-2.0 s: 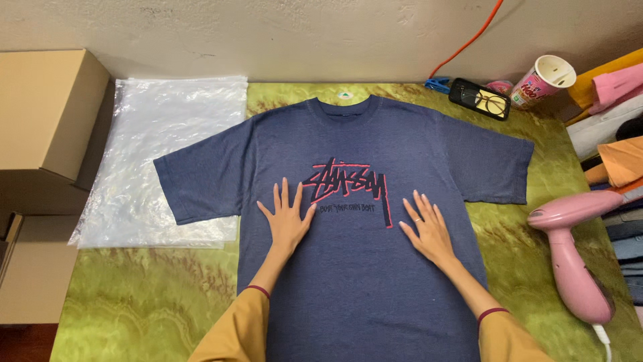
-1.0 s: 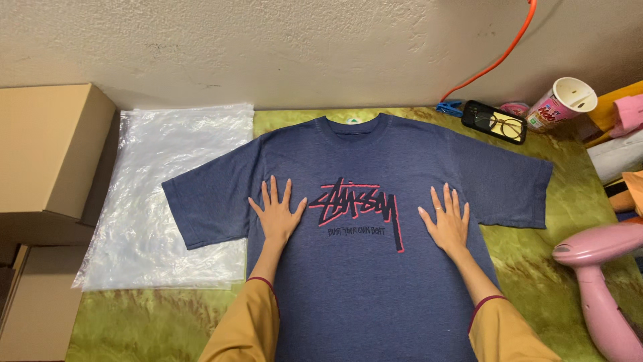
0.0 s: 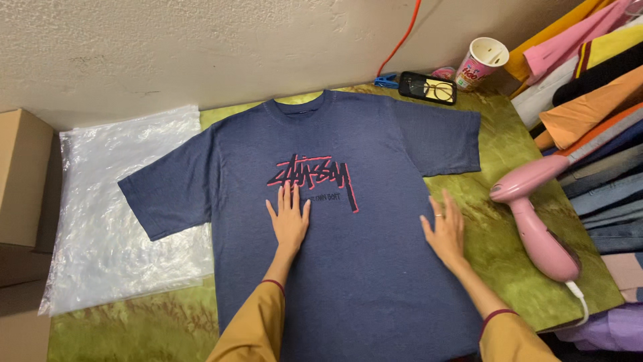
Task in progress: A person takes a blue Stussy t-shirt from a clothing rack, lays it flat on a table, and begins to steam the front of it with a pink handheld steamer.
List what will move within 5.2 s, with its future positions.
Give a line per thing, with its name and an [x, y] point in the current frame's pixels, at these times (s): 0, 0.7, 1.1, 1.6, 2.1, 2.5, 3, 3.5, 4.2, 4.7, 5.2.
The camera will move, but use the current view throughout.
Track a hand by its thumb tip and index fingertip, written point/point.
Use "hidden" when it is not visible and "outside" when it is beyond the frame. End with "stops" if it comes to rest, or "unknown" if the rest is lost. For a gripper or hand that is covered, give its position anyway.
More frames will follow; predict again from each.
pink handheld steamer: [532, 223] [529, 225] [552, 273] outside outside outside outside [474, 292] [457, 245] [408, 176] [398, 138]
left hand: [308, 202]/[296, 185] [346, 256]/[331, 241] [361, 301]/[345, 283] outside/[422, 312] outside/[424, 318] [433, 355]/[396, 304] [420, 326]/[383, 287] [413, 304]/[375, 267] [367, 240]/[350, 222] [342, 204]/[330, 187] [307, 161]/[296, 148]
right hand: [423, 219]/[431, 198] [510, 231]/[534, 220] [536, 277]/[544, 269] outside outside outside outside/[455, 343] [456, 293]/[444, 275] [438, 244]/[429, 236] [390, 169]/[391, 171] [382, 131]/[385, 140]

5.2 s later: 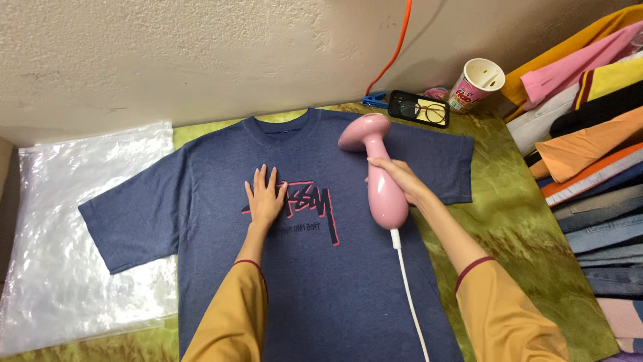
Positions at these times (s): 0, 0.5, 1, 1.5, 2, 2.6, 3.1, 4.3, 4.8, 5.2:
pink handheld steamer: [380, 170] [368, 169] [354, 172] [344, 194] [349, 235] [385, 306] [416, 361] outside outside outside
left hand: [286, 185]/[275, 170] [287, 183]/[274, 167] [287, 182]/[274, 166] [287, 182]/[273, 167] [295, 218]/[291, 201] [317, 249]/[313, 229] [321, 278]/[323, 257] [342, 330]/[336, 302] outside/[341, 333] outside/[338, 342]
right hand: [363, 163]/[368, 168] [350, 161]/[356, 168] [334, 162]/[343, 168] [323, 190]/[331, 191] [327, 232]/[332, 226] [360, 315]/[361, 293] outside/[387, 341] outside outside outside

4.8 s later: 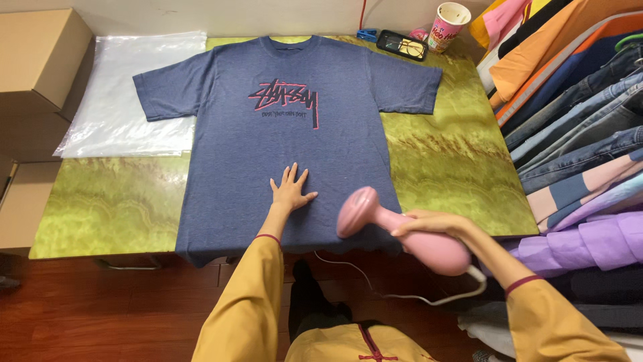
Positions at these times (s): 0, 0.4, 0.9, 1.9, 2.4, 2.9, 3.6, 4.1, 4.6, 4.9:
pink handheld steamer: [404, 229] [374, 225] [423, 234] [442, 234] [463, 238] [434, 232] [459, 228] [375, 227] [368, 222] [322, 209]
left hand: [316, 195]/[307, 172] [313, 210]/[305, 182] [319, 213]/[308, 183] unknown
right hand: [395, 233]/[398, 236] [364, 230]/[365, 229] [415, 240]/[416, 240] [433, 247]/[438, 249] [453, 252]/[456, 254] [426, 240]/[424, 235] [449, 232]/[451, 226] [369, 238]/[365, 234] [359, 228]/[359, 228] [306, 210]/[310, 210]

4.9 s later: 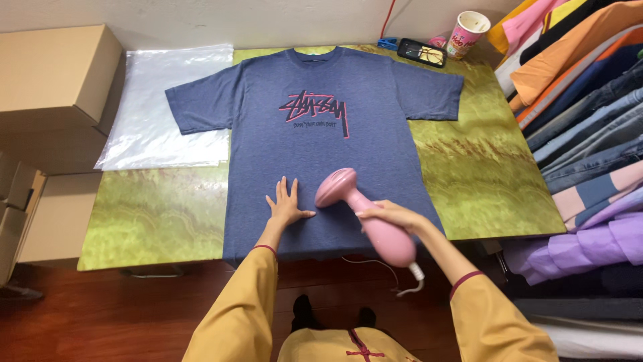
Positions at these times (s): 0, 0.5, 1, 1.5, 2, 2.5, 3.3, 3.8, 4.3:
pink handheld steamer: [368, 215] [349, 194] [344, 183] [348, 159] [347, 139] [344, 105] [337, 97] [331, 88] [325, 66]
left hand: [314, 216]/[295, 181] [310, 219]/[293, 184] [338, 163]/[346, 179] [348, 144]/[356, 158] [293, 150]/[274, 135] [296, 150]/[276, 135] [280, 126]/[263, 102] [269, 107]/[259, 94] [269, 105]/[259, 93]
right hand: [355, 217]/[354, 216] [332, 188]/[337, 194] [339, 177]/[346, 175] [333, 191]/[356, 159] [339, 178]/[359, 145] [341, 142]/[357, 110] [332, 132]/[348, 106] [326, 121]/[340, 97] [317, 101]/[337, 72]

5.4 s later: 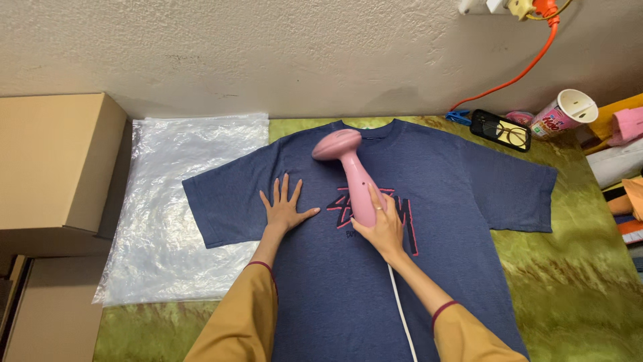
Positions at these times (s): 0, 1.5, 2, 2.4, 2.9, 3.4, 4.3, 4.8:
pink handheld steamer: [355, 176] [326, 181] [334, 160] [336, 187] [365, 222] [370, 235] [375, 270] [344, 273]
left hand: [319, 210]/[301, 182] [319, 210]/[288, 180] [302, 194]/[287, 178] [286, 188]/[286, 171] [291, 188]/[285, 172] [305, 185]/[304, 171] [306, 192]/[304, 175] [278, 233]/[282, 213]
right hand: [353, 223]/[370, 186] [329, 229]/[342, 187] [333, 207]/[351, 166] [338, 235]/[353, 194] [375, 274]/[386, 223] [381, 291]/[392, 236] [394, 329]/[397, 270] [370, 327]/[365, 271]

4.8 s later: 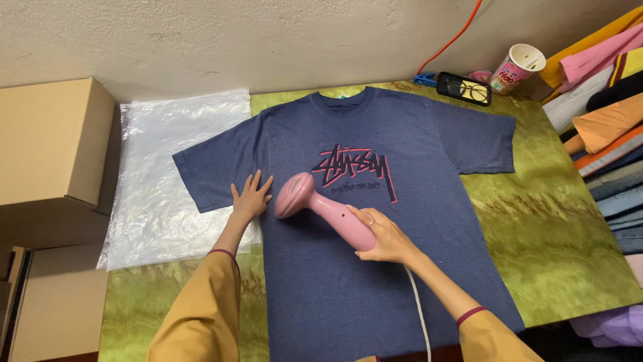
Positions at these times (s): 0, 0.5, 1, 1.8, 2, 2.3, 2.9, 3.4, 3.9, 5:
pink handheld steamer: [331, 212] [362, 209] [383, 229] [410, 273] [425, 281] [393, 236] [400, 236] [414, 269] [427, 295] [439, 356]
left hand: [270, 196]/[272, 178] [311, 214]/[309, 196] [318, 213]/[308, 196] [326, 228]/[324, 210] stops
right hand: [358, 256]/[349, 207] [377, 259]/[384, 210] [395, 282]/[404, 229] [432, 331]/[436, 275] [449, 343]/[451, 284] [399, 291]/[416, 240] [407, 291]/[422, 240] [420, 326]/[440, 275] [435, 353]/[453, 298] outside/[471, 361]

